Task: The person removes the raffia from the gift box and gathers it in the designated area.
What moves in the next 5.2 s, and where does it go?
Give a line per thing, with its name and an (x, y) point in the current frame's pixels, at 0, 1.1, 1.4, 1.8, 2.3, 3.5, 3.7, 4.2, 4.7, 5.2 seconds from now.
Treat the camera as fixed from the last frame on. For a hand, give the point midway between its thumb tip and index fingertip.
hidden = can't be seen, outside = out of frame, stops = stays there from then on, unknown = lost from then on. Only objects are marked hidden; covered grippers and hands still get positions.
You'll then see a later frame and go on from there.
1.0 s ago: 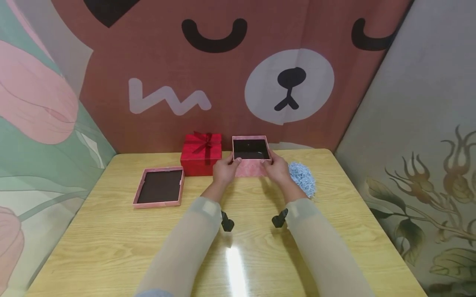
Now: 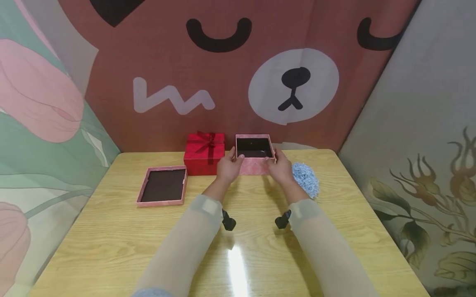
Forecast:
red gift box base: (204, 167) (204, 167) (204, 167) (204, 167) (204, 167) (204, 169) (205, 169) (207, 172) (210, 177) (210, 182)
red lid with ribbon bow: (205, 148) (205, 148) (205, 148) (205, 148) (205, 148) (206, 149) (206, 149) (208, 151) (210, 155) (211, 159)
left hand: (240, 151) (232, 148) (224, 148) (206, 147) (192, 150) (190, 157) (191, 157) (191, 160) (194, 165) (195, 170)
right hand: (272, 151) (259, 147) (251, 149) (240, 152) (231, 156) (223, 160) (225, 161) (226, 162) (230, 166) (232, 170)

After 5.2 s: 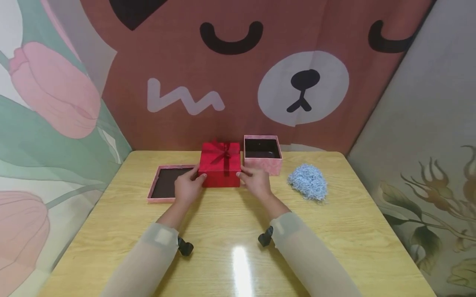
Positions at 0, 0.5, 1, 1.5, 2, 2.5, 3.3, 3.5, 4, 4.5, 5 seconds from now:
red gift box base: (220, 179) (223, 183) (225, 189) (227, 194) (230, 197) (237, 196) (250, 192) stops
red lid with ribbon bow: (220, 158) (222, 164) (223, 171) (224, 176) (228, 179) (235, 178) (243, 178) (243, 176) (243, 167) (239, 165) (233, 163)
left hand: (204, 169) (205, 176) (205, 185) (206, 192) (210, 195) (218, 194) (224, 191) (224, 190) (223, 181) (218, 178) (210, 176)
right hand: (240, 170) (242, 176) (244, 184) (248, 190) (251, 194) (259, 194) (266, 192) (266, 191) (267, 183) (264, 181) (260, 179)

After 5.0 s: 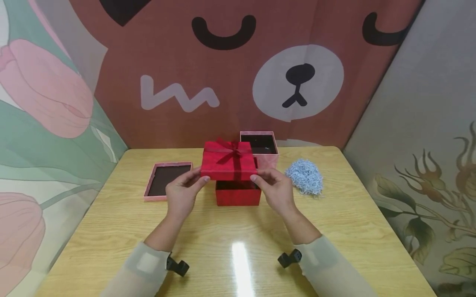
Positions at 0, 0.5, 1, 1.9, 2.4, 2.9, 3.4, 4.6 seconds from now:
red lid with ribbon bow: (228, 160) (222, 163) (214, 167) (197, 181) (189, 191) (177, 201) (170, 212) (164, 223)
left hand: (206, 173) (200, 169) (192, 170) (173, 178) (165, 194) (155, 210) (149, 221) (144, 232)
right hand: (256, 175) (251, 173) (244, 176) (225, 187) (215, 198) (202, 207) (194, 219) (187, 230)

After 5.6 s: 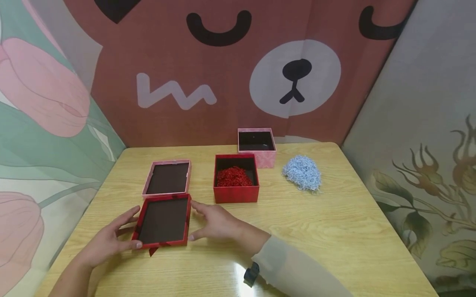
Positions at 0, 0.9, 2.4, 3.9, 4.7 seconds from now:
red raffia bunch: (234, 177) (234, 177) (234, 177) (234, 177) (218, 175)
left hand: (142, 224) (158, 207) (208, 180) (223, 177) (222, 177)
right hand: (191, 219) (202, 202) (230, 172) (225, 172) (221, 180)

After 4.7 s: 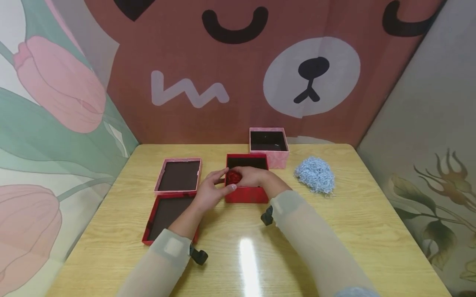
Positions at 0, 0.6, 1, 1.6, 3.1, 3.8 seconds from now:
red raffia bunch: (234, 177) (234, 178) (234, 178) (236, 176) (277, 169) (295, 175)
right hand: (232, 180) (232, 182) (233, 183) (233, 182) (271, 160) (290, 164)

